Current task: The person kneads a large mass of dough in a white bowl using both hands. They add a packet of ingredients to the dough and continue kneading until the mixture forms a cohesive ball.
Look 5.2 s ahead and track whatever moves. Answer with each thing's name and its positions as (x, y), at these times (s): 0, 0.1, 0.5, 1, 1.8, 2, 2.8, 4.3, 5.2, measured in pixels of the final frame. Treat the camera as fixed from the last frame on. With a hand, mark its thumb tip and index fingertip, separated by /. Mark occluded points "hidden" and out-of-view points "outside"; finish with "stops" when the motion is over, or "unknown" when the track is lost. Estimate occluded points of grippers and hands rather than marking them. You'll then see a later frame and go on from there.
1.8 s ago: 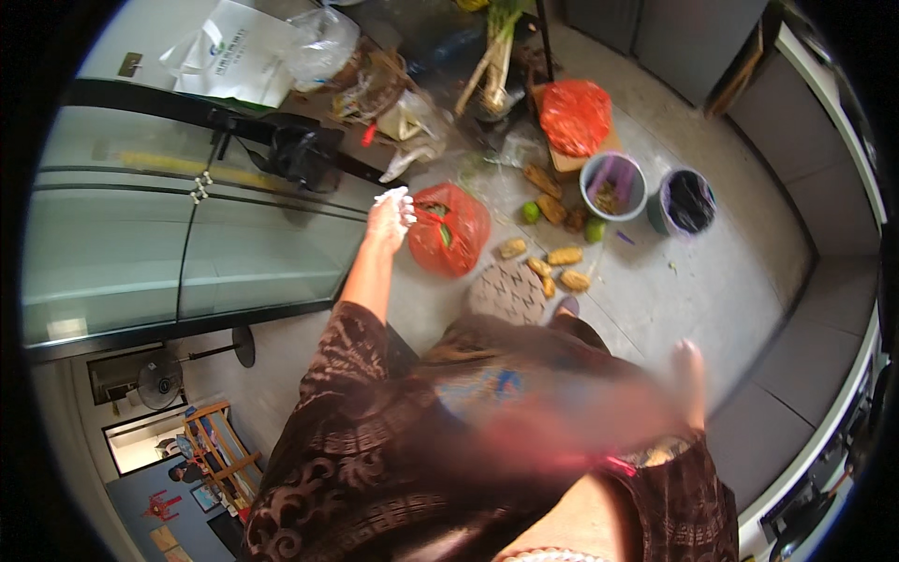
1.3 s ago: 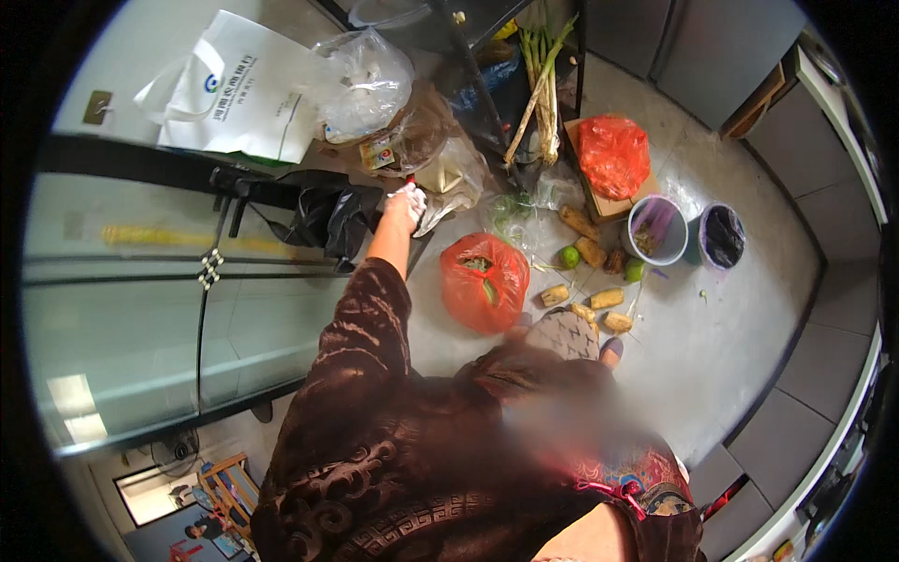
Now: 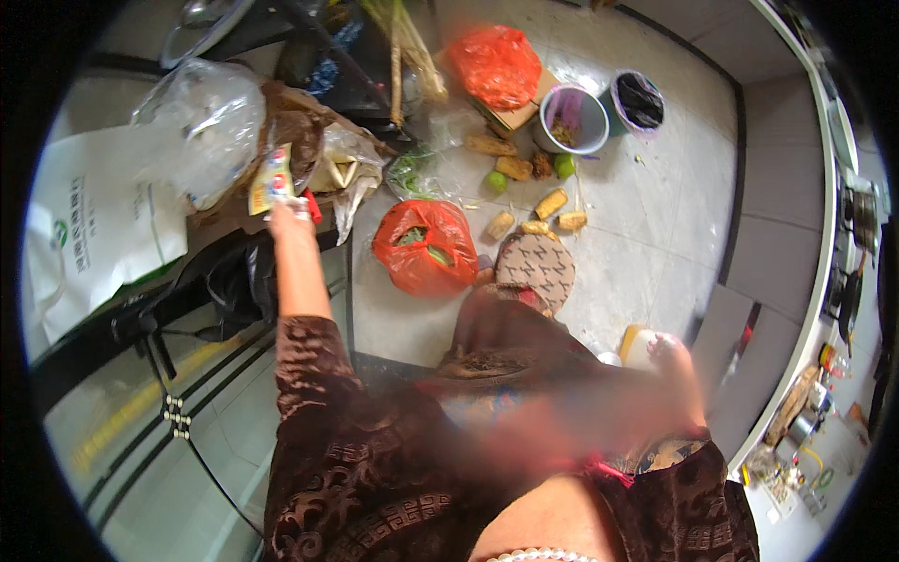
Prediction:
yellow yeast sachet: (275, 164) (303, 163) (686, 189) (822, 299) (848, 245) (855, 209) hidden (835, 189) hidden
yellow yeast sachet: (267, 195) (306, 200) (604, 194) (791, 278) hidden hidden hidden (826, 191) hidden
left hand: (277, 193)/(281, 192) (315, 206)/(313, 202) (600, 218)/(605, 212) (783, 284)/(780, 285) (836, 210)/(838, 208) (839, 186)/(843, 184) (856, 144)/(857, 146) (845, 112)/(844, 113) unknown
right hand: (664, 338)/(659, 336) (664, 330)/(659, 327) (692, 293)/(687, 287) (793, 306)/(803, 299) (839, 231)/(833, 227) (841, 193)/(835, 191) (860, 151)/(859, 152) (830, 205)/(831, 206) unknown

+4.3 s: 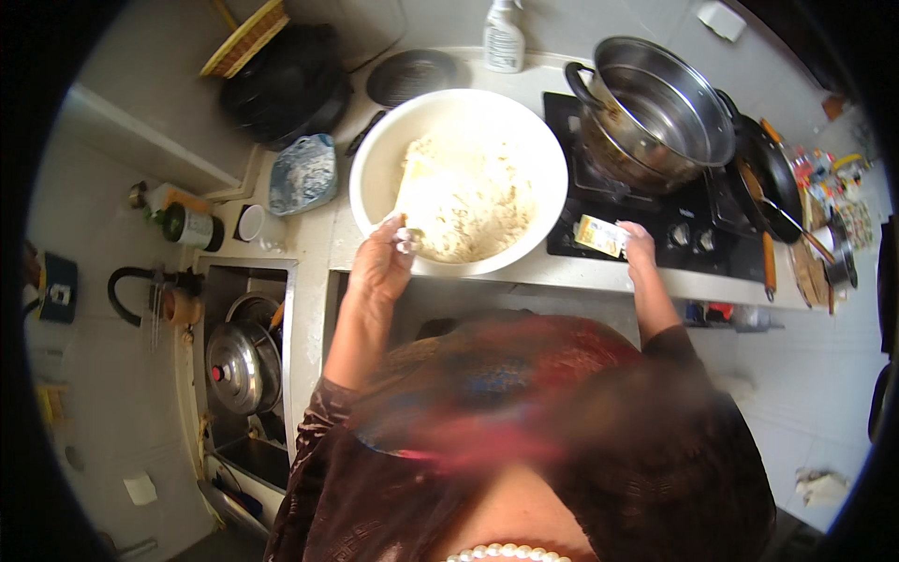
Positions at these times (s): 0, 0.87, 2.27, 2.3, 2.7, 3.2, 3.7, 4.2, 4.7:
yellow yeast sachet: (601, 235) (459, 189) (489, 198) (489, 198) (458, 203) (448, 193) (492, 193) (515, 161) (510, 166)
narrow yellow sachet strip: hidden hidden hidden hidden (494, 163) (564, 171) hidden hidden hidden
left hand: (398, 217)/(401, 216) (404, 214)/(417, 212) (472, 208)/(471, 204) (472, 206)/(471, 203) (454, 196)/(445, 199) (425, 185)/(422, 178) (466, 191)/(466, 182) (425, 246)/(427, 239) (426, 250)/(431, 241)
right hand: (623, 233)/(619, 222) (489, 174)/(481, 171) (495, 184)/(489, 181) (497, 180)/(491, 177) (510, 164)/(497, 151) (561, 148)/(547, 158) (515, 210)/(498, 191) (550, 159)/(537, 144) (545, 164)/(531, 154)

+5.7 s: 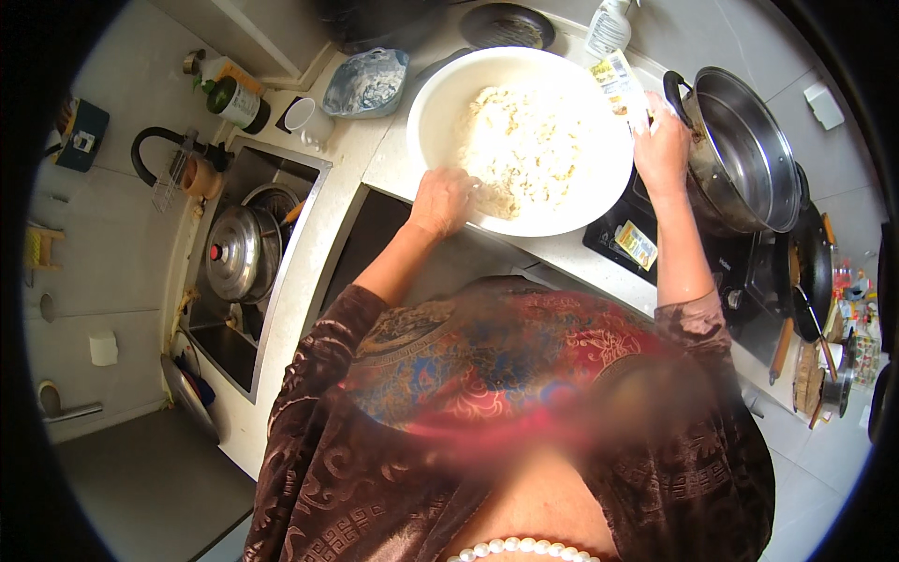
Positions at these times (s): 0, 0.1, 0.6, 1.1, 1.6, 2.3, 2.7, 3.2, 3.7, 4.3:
yellow yeast sachet: (618, 83) (621, 101) (652, 149) (647, 146) (631, 67) (606, 95) (602, 143) (604, 135) (610, 138) (640, 110)
left hand: (471, 192)/(473, 188) (474, 192)/(472, 189) (477, 194)/(476, 188) (477, 184)/(474, 180) (475, 174)/(460, 171) (472, 168)/(467, 163) (473, 175)/(465, 171) stops
right hand: (639, 108)/(641, 95) (641, 126)/(639, 117) (665, 170)/(662, 172) (661, 170)/(659, 174) (664, 103)/(666, 97) (638, 114)/(637, 102) (639, 159)/(637, 149) (638, 151)/(636, 141) (642, 151)/(641, 142) (665, 138)/(666, 123)

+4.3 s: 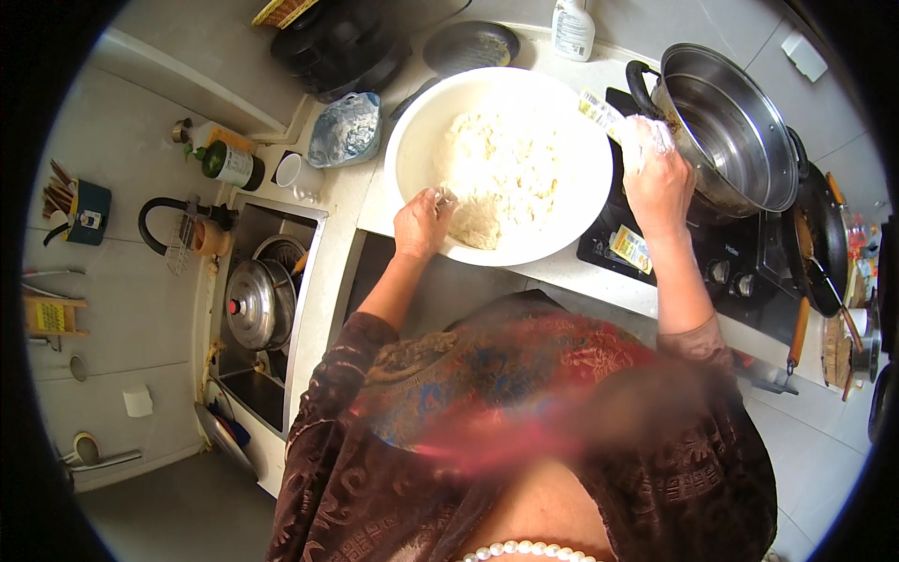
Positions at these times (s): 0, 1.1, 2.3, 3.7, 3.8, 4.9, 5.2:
yellow yeast sachet: (601, 114) (573, 135) (563, 163) (510, 209) (518, 213) (634, 228) hidden
left hand: (451, 206)/(445, 202) (457, 209)/(444, 205) (453, 210)/(453, 200) (496, 225)/(488, 227) (507, 227)/(497, 229) (480, 226)/(470, 213) (472, 230)/(443, 195)
right hand: (633, 139)/(631, 122) (610, 149)/(604, 130) (572, 189)/(562, 183) (638, 245)/(637, 220) (616, 245)/(616, 222) (654, 245)/(657, 229) (600, 197)/(599, 178)

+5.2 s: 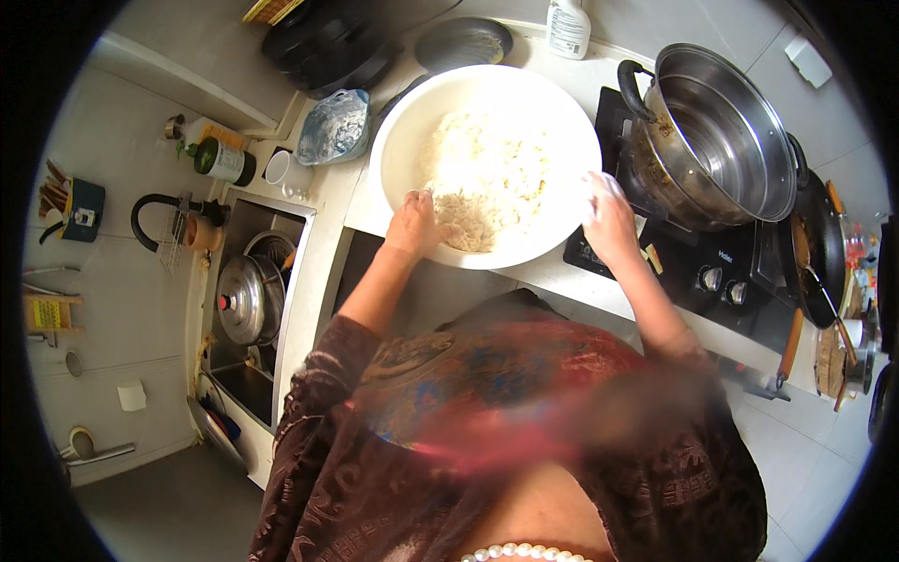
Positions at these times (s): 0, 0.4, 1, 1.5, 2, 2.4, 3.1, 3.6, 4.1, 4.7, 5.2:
shaggy pale dough: (486, 180) (492, 176) (484, 172) (489, 173) (496, 170) (495, 175) (461, 179) (467, 177) (502, 176) (491, 195) (484, 184)
left hand: (457, 231)/(429, 194) (462, 246)/(440, 205) (462, 183)/(457, 171) (431, 194)/(428, 188) (443, 200)/(433, 190) (440, 202)/(433, 183) (430, 194)/(428, 188) (436, 198)/(433, 193) (443, 196)/(439, 195) (449, 197)/(430, 179) (492, 223)/(487, 205)
right hand: (588, 199)/(588, 180) (545, 198)/(551, 192) (494, 170)/(487, 156) (550, 183)/(554, 180) (552, 136)/(562, 120) (499, 152)/(500, 136) (500, 235)/(483, 231) (507, 201)/(500, 188) (492, 125)/(519, 112) (487, 193)/(470, 166) (516, 221)/(504, 187)

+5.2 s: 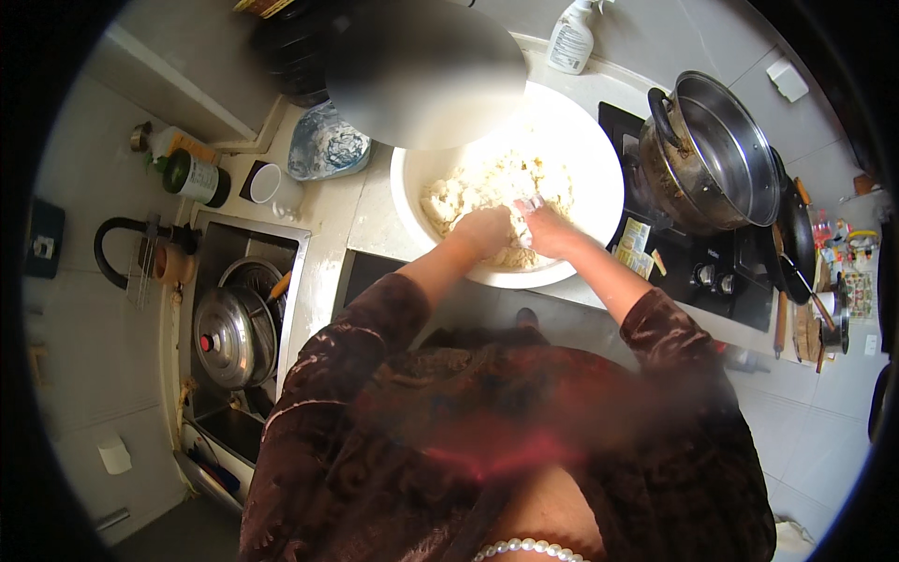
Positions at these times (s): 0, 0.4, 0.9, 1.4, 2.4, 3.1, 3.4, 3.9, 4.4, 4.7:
shaggy pale dough: (499, 200) (501, 207) (500, 200) (494, 205) (501, 209) (505, 215) (504, 210) (507, 207) (501, 211) (496, 219)
left hand: (509, 239)/(500, 220) (496, 216)/(490, 216) (508, 206)/(499, 200) (441, 186)/(424, 187) (508, 228)/(500, 173) (492, 187)/(497, 168) (503, 190)/(503, 169) (510, 138)/(506, 139) (509, 143)/(506, 151) (514, 184)/(499, 176)
right hand: (531, 236)/(516, 201) (513, 190)/(519, 196) (522, 191)/(510, 171) (561, 171)/(572, 166) (515, 224)/(527, 173) (532, 185)/(527, 177) (534, 184)/(530, 154) (564, 165)/(560, 174) (539, 162)/(535, 172) (507, 211)/(510, 188)

